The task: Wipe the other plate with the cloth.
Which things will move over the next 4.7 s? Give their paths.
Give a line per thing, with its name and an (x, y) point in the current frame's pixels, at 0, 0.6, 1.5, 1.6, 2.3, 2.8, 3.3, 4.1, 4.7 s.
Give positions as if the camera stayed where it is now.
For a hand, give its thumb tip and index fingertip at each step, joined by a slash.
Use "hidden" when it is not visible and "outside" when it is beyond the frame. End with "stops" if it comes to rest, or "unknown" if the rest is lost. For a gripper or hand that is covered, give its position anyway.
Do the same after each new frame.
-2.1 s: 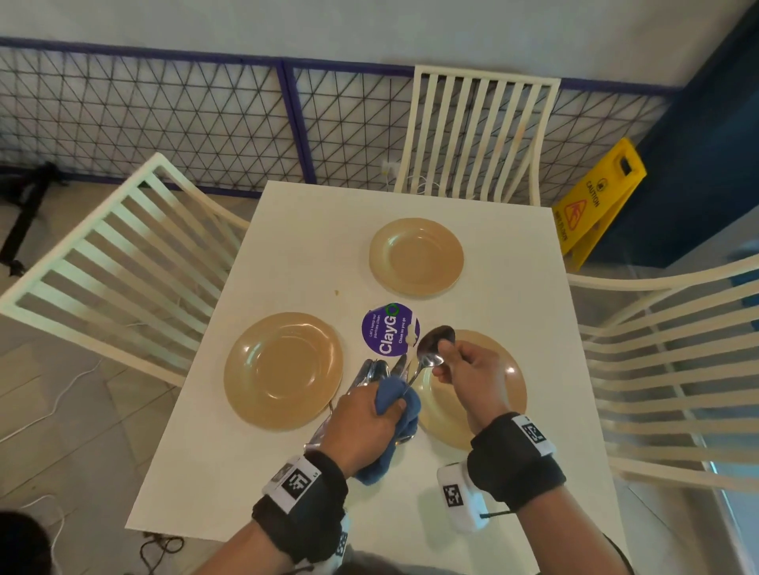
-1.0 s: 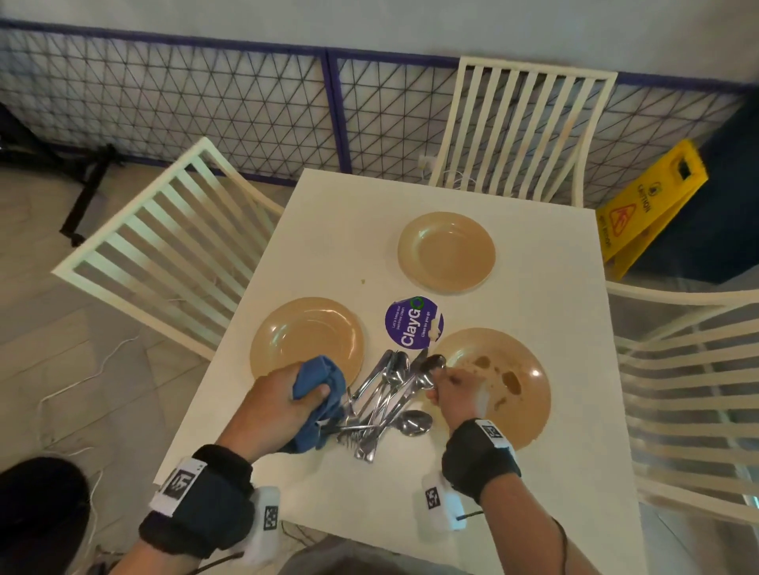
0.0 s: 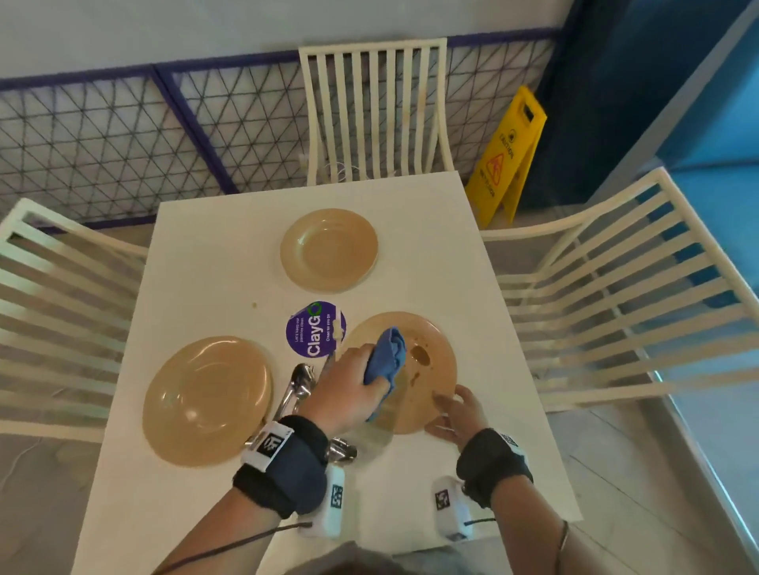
blue cloth: (384, 363) (457, 375) (510, 384) (503, 398) (453, 412) (436, 405) (431, 404) (440, 426) (403, 372)
tan plate: (396, 372) (435, 371) (479, 369) (479, 376) (446, 420) (433, 413) (421, 392) (422, 417) (430, 416)
left hand: (384, 377)/(385, 367) (461, 378)/(447, 338) (509, 416)/(517, 389) (496, 432)/(508, 411) (446, 405)/(456, 380) (414, 430)/(441, 410) (421, 435)/(447, 405) (429, 465)/(452, 430) (384, 414)/(409, 379)
right hand: (434, 398)/(441, 389) (479, 410)/(466, 385) (532, 378)/(518, 362) (534, 379)/(519, 366) (511, 407)/(493, 391) (509, 388)/(481, 381) (496, 356)/(470, 351) (507, 369)/(472, 374) (508, 369)/(473, 368)

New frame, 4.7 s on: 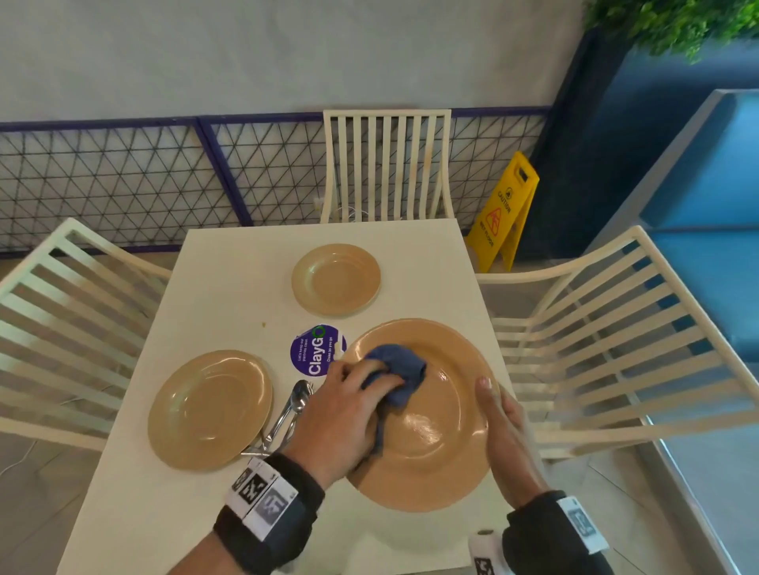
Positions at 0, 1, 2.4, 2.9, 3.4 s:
blue cloth: (395, 379) (394, 354) (354, 346) (379, 354) (402, 337)
tan plate: (415, 414) (401, 409) (430, 383) (429, 367) hidden
left hand: (375, 416)/(399, 386) (374, 393)/(390, 349) (340, 359)/(348, 326) (381, 338)/(383, 305) (416, 319)/(421, 274)
right hand: (485, 378)/(456, 378) (470, 370)/(440, 376) (498, 362)/(477, 354) (375, 424)/(361, 429) unknown

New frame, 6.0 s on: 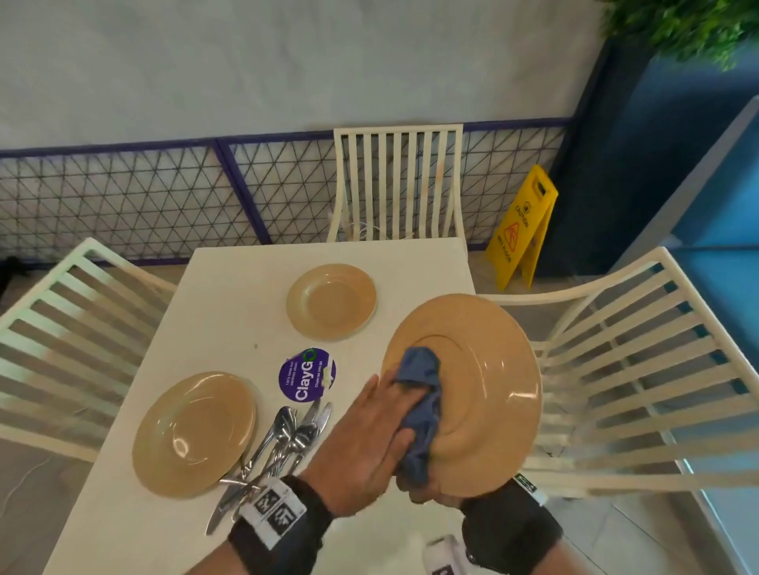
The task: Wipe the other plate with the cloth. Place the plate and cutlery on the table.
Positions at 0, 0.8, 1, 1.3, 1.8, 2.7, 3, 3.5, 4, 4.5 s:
blue cloth: (419, 409) (386, 470) (363, 463) (338, 441) (323, 458) (150, 527) (139, 556) outside stops
tan plate: hidden hidden (413, 400) (434, 401) (446, 397) (443, 403) stops
tan plate: (194, 434) (194, 434) (194, 434) (194, 434) (194, 434) (194, 434) (194, 434) (194, 434) (194, 436) (186, 387)
left hand: (412, 423)/(428, 381) (380, 408)/(402, 419) (363, 399)/(380, 421) (325, 395)/(346, 402) (311, 415)/(328, 412) (121, 507)/(109, 487) (111, 545)/(96, 531) (107, 501)/(114, 482) (134, 455)/(130, 426) (126, 392)/(140, 372)

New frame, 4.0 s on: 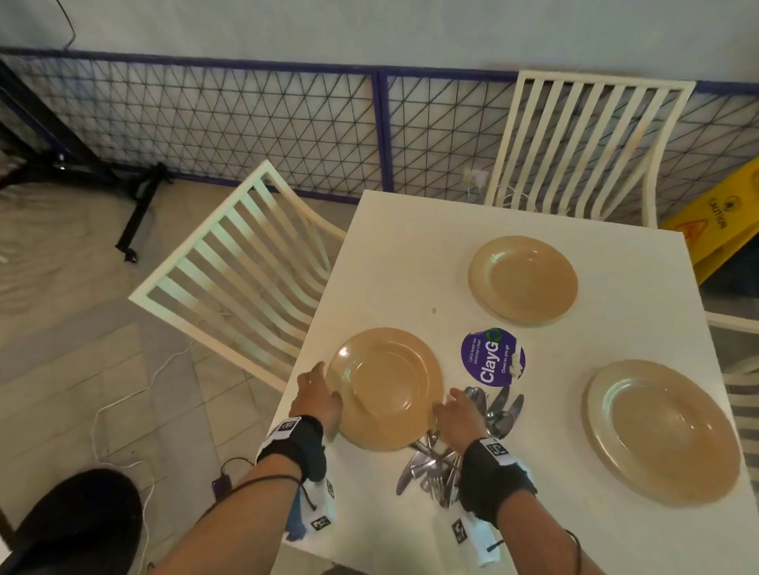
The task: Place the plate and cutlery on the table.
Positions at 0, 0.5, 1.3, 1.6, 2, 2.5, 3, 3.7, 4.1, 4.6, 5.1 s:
tan plate: (662, 432) (662, 432) (662, 432) (662, 432) (662, 432) (662, 432) (662, 432) (653, 423) (662, 376) stops
tan plate: (383, 389) (367, 335) (362, 319) stops
tan plate: (523, 280) (523, 280) (523, 280) (523, 280) (522, 278) (518, 243) stops
left hand: (334, 394)/(323, 363) (317, 327)/(324, 310) (386, 299)/(396, 293) (472, 301)/(473, 296) (485, 286)/(477, 270) (481, 248)/(476, 233) (541, 284)/(542, 264) (596, 398)/(597, 373) (602, 357)/(605, 337) (592, 346)/(592, 328) (485, 390)/(490, 383)
right hand: (435, 405)/(448, 391) (414, 353)/(417, 342) (487, 326)/(483, 323) (551, 315)/(561, 313) (556, 308)/(571, 304) (552, 267)/(559, 264) (655, 306)/(646, 301) (706, 470)/(715, 475) (723, 422)/(722, 419) (719, 432)/(730, 437) (553, 433)/(549, 427)

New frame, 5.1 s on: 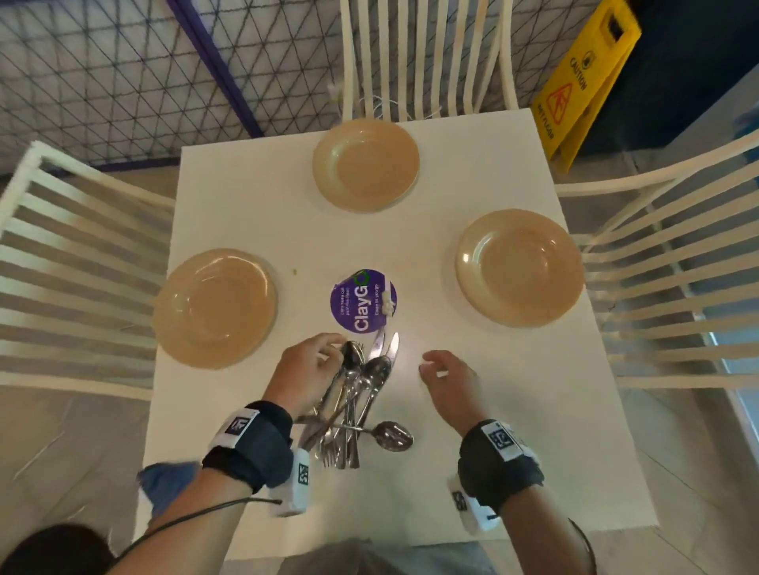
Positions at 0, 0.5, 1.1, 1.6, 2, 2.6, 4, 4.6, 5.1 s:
metal spoon: (363, 405) (331, 422) (245, 420) (210, 392) (216, 384) stops
metal fork: (308, 391) (308, 391) (308, 391) (308, 391) (308, 391) (308, 391) (302, 378) (230, 335) (192, 264)
left hand: (341, 351)/(349, 340) (292, 429)/(304, 417) (207, 433)/(216, 421) (174, 401)/(182, 393) (181, 393)/(188, 386) (228, 415)/(238, 406) (288, 397)/(278, 368) (166, 321)/(154, 305) (144, 269)/(143, 262)
right hand: (423, 365)/(421, 359) (388, 373)/(375, 375) (320, 404)/(317, 400) (269, 385)/(264, 381) (267, 388)/(264, 381) (319, 396)/(323, 401) (308, 389)/(307, 384) (276, 338)/(276, 336) (257, 261)/(254, 257)

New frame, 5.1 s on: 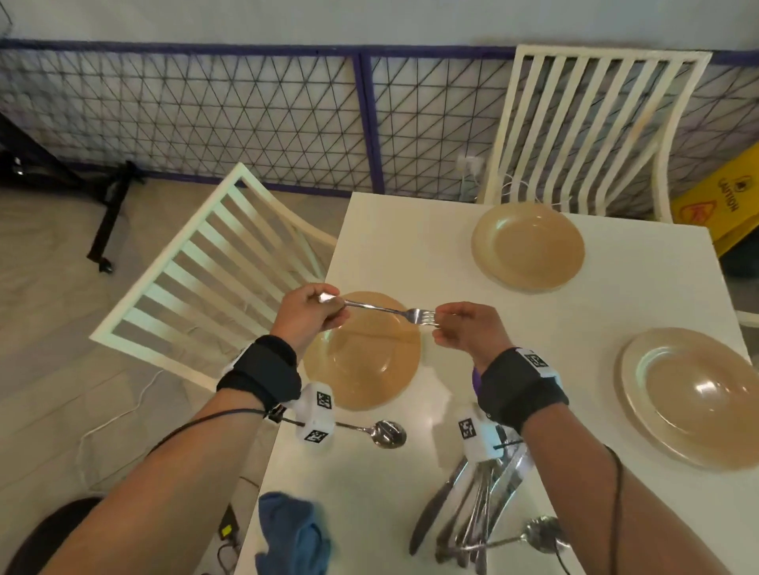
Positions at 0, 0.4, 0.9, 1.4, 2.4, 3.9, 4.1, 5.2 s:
metal fork: (379, 308) (371, 276) (365, 286) (373, 289) stops
metal table knife: (446, 492) (446, 492) (446, 492) (446, 492) (446, 492) (424, 349) (398, 324) (378, 274)
left hand: (340, 303)/(338, 296) (332, 277)/(336, 270) (329, 284)/(334, 280) (354, 287)/(359, 273) (438, 492)/(436, 483) (384, 390)/(393, 396) (349, 352)/(355, 348) (334, 275)/(339, 267)
right hand: (437, 320)/(436, 316) (425, 281)/(421, 278) (413, 290)/(413, 289) (456, 301)/(458, 303) (490, 505)/(485, 499) (429, 336)/(423, 339) (438, 303)/(435, 306) (411, 272)/(418, 275)

